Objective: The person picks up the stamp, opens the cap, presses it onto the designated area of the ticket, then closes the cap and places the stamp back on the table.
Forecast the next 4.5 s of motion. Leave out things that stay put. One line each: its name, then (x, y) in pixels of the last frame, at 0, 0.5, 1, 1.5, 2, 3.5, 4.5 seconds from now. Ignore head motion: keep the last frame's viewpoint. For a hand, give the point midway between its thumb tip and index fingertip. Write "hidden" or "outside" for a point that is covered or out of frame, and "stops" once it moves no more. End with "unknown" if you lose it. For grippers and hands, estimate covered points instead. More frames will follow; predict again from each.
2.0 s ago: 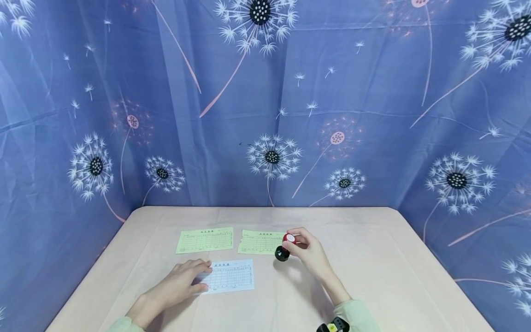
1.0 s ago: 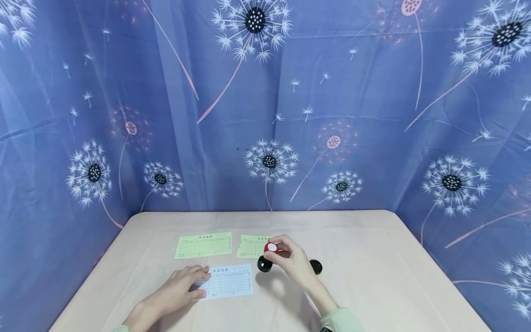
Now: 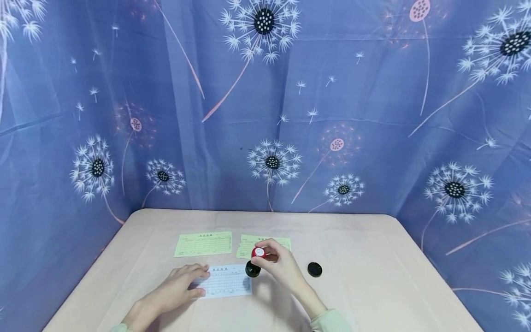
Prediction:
red and black stamp: (256, 261) (254, 262) (250, 264) (245, 267) (241, 271) (237, 274) (237, 276)
right hand: (255, 253) (253, 254) (249, 256) (244, 260) (240, 263) (234, 268) (234, 270)

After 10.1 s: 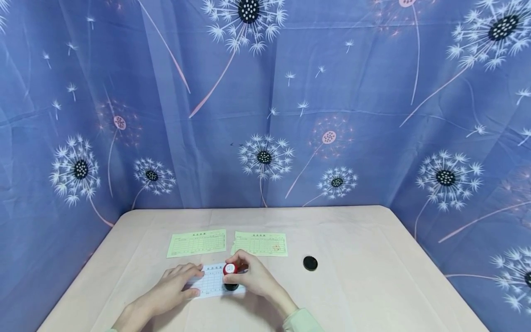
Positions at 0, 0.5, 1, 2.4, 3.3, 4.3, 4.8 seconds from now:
red and black stamp: (231, 276) (231, 276) (231, 276) (243, 257) stops
left hand: (206, 284) (206, 285) (206, 284) (205, 281) (205, 281) (201, 274) (196, 261)
right hand: (227, 272) (227, 271) (227, 272) (242, 250) (244, 251) stops

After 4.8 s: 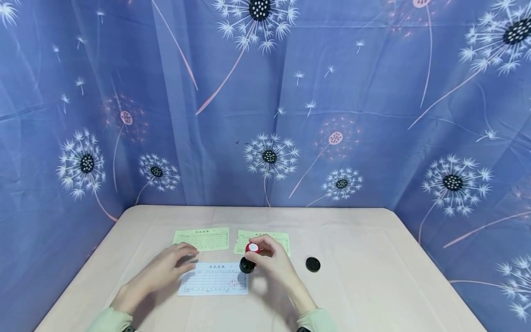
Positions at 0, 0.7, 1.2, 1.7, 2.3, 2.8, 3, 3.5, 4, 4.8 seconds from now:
left hand: (199, 259) (191, 241) stops

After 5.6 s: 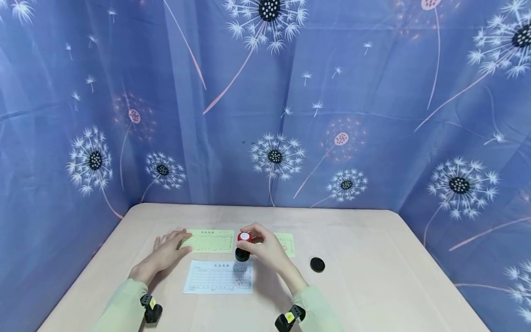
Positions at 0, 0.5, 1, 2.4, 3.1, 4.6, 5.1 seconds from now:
red and black stamp: (244, 245) (239, 241) (235, 238) (223, 234) stops
right hand: (242, 238) (237, 234) (232, 231) (221, 228) (218, 229) stops

